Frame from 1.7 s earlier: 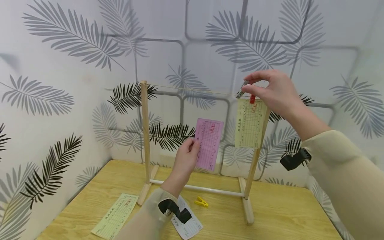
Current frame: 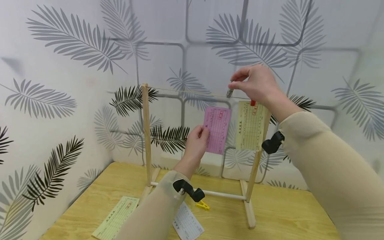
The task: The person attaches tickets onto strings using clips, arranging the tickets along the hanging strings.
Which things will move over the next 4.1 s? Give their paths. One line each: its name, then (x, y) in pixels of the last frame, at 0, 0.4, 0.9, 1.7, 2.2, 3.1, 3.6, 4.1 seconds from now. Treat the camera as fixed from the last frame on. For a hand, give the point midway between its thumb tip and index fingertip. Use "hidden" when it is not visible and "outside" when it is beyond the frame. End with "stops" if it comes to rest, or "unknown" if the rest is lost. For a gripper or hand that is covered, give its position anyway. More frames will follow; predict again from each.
pink ticket: (216, 130) (219, 127) (222, 125) stops
right hand: (228, 87) (226, 88) (224, 91) (223, 92) (223, 93) (225, 92) (228, 93) (230, 99)

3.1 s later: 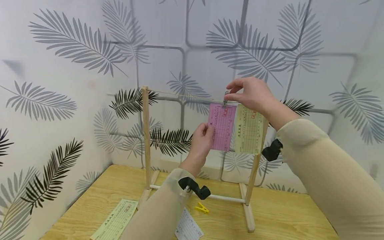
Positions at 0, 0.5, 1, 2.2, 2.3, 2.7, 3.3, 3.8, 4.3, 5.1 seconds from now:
left hand: (213, 127) (212, 126) (204, 132) (189, 156) (187, 158) (181, 163) (174, 172) (174, 181) (173, 184) (171, 190)
right hand: (224, 95) (227, 96) (229, 102) (234, 143) (233, 148) (227, 163) (219, 174) (213, 183) (208, 189) (208, 197)

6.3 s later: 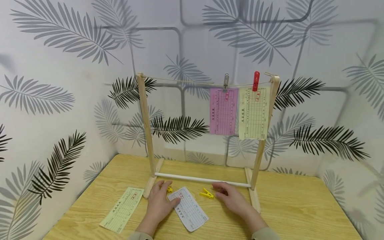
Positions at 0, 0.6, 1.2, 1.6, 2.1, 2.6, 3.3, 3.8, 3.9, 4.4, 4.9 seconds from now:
left hand: (178, 185) (179, 185) (176, 184) (178, 194) (178, 196) (180, 192) (180, 196) stops
right hand: (213, 184) (212, 184) (208, 186) (207, 188) (209, 191) (211, 193) stops

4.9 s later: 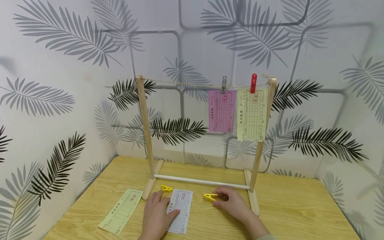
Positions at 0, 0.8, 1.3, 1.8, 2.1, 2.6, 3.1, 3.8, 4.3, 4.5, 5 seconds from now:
white ticket: (179, 211) (180, 210) (179, 210) (180, 210) (180, 211) (179, 208) (181, 199) (183, 182) (184, 172) (184, 169) (182, 156)
yellow clip: (211, 197) (210, 196) (211, 196) (211, 195) (211, 195) (211, 194) (215, 192) (218, 185) (221, 175) (223, 167) (224, 136)
left hand: (178, 199) (180, 199) (177, 201) (177, 199) (175, 196) (176, 194) (176, 187) (177, 173) (177, 165) (177, 161) (176, 151)
right hand: (211, 192) (212, 192) (212, 192) (212, 191) (212, 190) (213, 188) (218, 186) (221, 179) (223, 169) (225, 162) (226, 133)

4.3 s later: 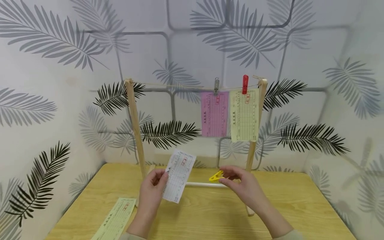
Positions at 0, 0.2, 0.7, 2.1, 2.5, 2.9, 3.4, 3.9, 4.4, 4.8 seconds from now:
white ticket: (178, 176) (178, 172) (174, 160) (175, 139) (175, 133) (177, 130) (178, 124) (177, 119) (178, 116) (179, 115)
yellow clip: (217, 176) (218, 169) (218, 137) (201, 81) (195, 79) (193, 78) (190, 80) (189, 82) (189, 84) (189, 85)
left hand: (171, 169) (171, 165) (169, 155) (172, 137) (174, 132) (175, 129) (177, 124) (176, 119) (178, 117) (178, 116)
right hand: (218, 170) (220, 163) (220, 134) (203, 79) (197, 77) (195, 76) (192, 77) (190, 78) (190, 80) (189, 81)

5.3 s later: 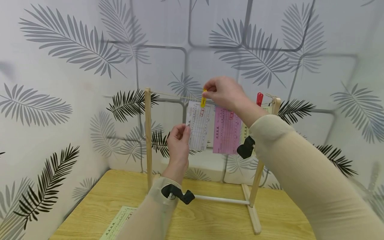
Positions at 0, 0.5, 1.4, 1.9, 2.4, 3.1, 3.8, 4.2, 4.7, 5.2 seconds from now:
left hand: (191, 126) (191, 127) (192, 129) (189, 132) (183, 138) (171, 151) (155, 162) (145, 170) (138, 175) (132, 182)
right hand: (203, 95) (203, 96) (206, 97) (208, 98) (211, 108) (210, 132) (200, 163) (191, 173) (181, 184) (173, 191)

